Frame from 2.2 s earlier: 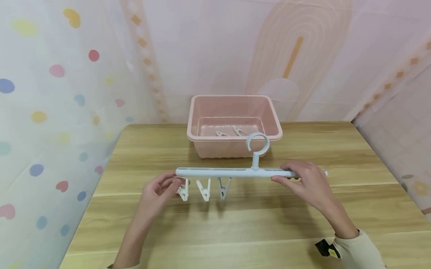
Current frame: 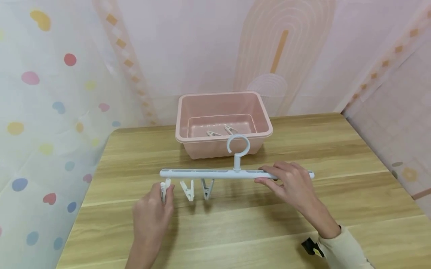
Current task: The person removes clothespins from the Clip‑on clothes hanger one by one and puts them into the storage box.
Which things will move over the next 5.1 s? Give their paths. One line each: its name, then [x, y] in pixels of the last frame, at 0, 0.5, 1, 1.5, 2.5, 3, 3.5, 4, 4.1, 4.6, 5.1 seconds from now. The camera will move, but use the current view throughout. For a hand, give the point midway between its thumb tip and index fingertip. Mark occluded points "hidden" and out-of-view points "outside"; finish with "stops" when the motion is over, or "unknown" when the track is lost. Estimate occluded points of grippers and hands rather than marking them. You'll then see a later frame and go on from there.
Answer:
white clothespin: [165, 190] [165, 192] [164, 196] [164, 189] [167, 185] [165, 181] [165, 186] [161, 190] [162, 190] [155, 187] [153, 164]
left hand: [160, 189] [165, 185] [163, 193] [164, 187] [161, 185] [163, 179] [165, 177] [156, 182] [156, 182] [155, 185] [149, 167]
right hand: [248, 174] [248, 175] [250, 176] [253, 174] [248, 177] [244, 180] [246, 181] [242, 182] [243, 181] [249, 180] [249, 180]

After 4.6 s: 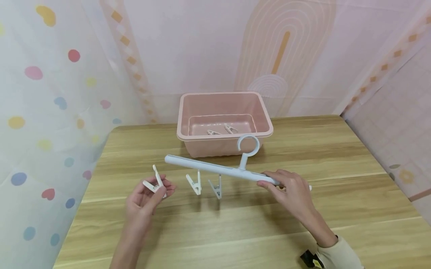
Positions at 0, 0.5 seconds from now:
white clothespin: [156, 184] [155, 161]
left hand: [157, 182] [151, 164]

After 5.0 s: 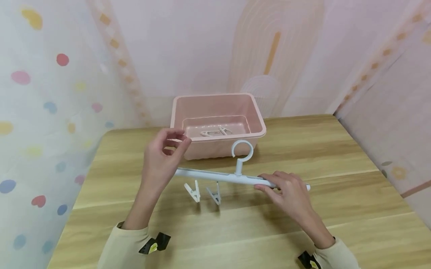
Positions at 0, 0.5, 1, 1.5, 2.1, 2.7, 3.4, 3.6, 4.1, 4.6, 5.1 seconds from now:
white clothespin: [194, 192] [194, 191] [193, 189] [194, 188] [193, 185] [185, 184] [190, 186] [188, 183] [187, 186] [185, 183] [186, 181]
left hand: [178, 136] [172, 155] [171, 175] [181, 176] [191, 185] [182, 185] [188, 184] [187, 184] [181, 187] [179, 185] [180, 181]

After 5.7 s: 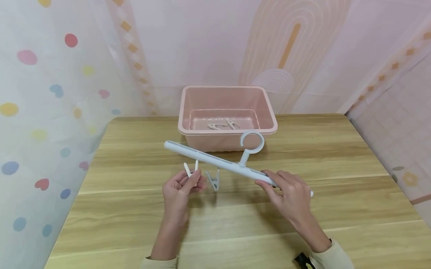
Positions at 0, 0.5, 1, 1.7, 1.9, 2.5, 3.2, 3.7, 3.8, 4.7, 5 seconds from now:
white clothespin: [192, 173] [186, 173] [188, 169] [187, 170] [188, 170] [183, 176] [184, 174] [184, 172] [185, 171] [183, 168] [179, 169]
left hand: [191, 172] [183, 172] [183, 169] [187, 167] [188, 168] [183, 175] [183, 174] [176, 173] [176, 173] [184, 168] [180, 171]

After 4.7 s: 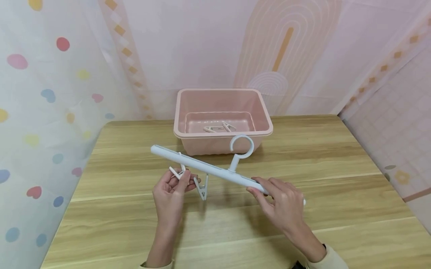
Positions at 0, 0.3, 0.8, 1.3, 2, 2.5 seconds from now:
light blue clip hanger: [229, 175] [232, 172] [235, 172] [235, 173] stops
white clothespin: [179, 171] [176, 173] [182, 177] [177, 169] [180, 145] [189, 128]
left hand: [180, 171] [177, 174] [178, 180] [172, 171] [172, 149] [180, 133]
right hand: [240, 183] [242, 181] [244, 179] [245, 180] [247, 181] [249, 181]

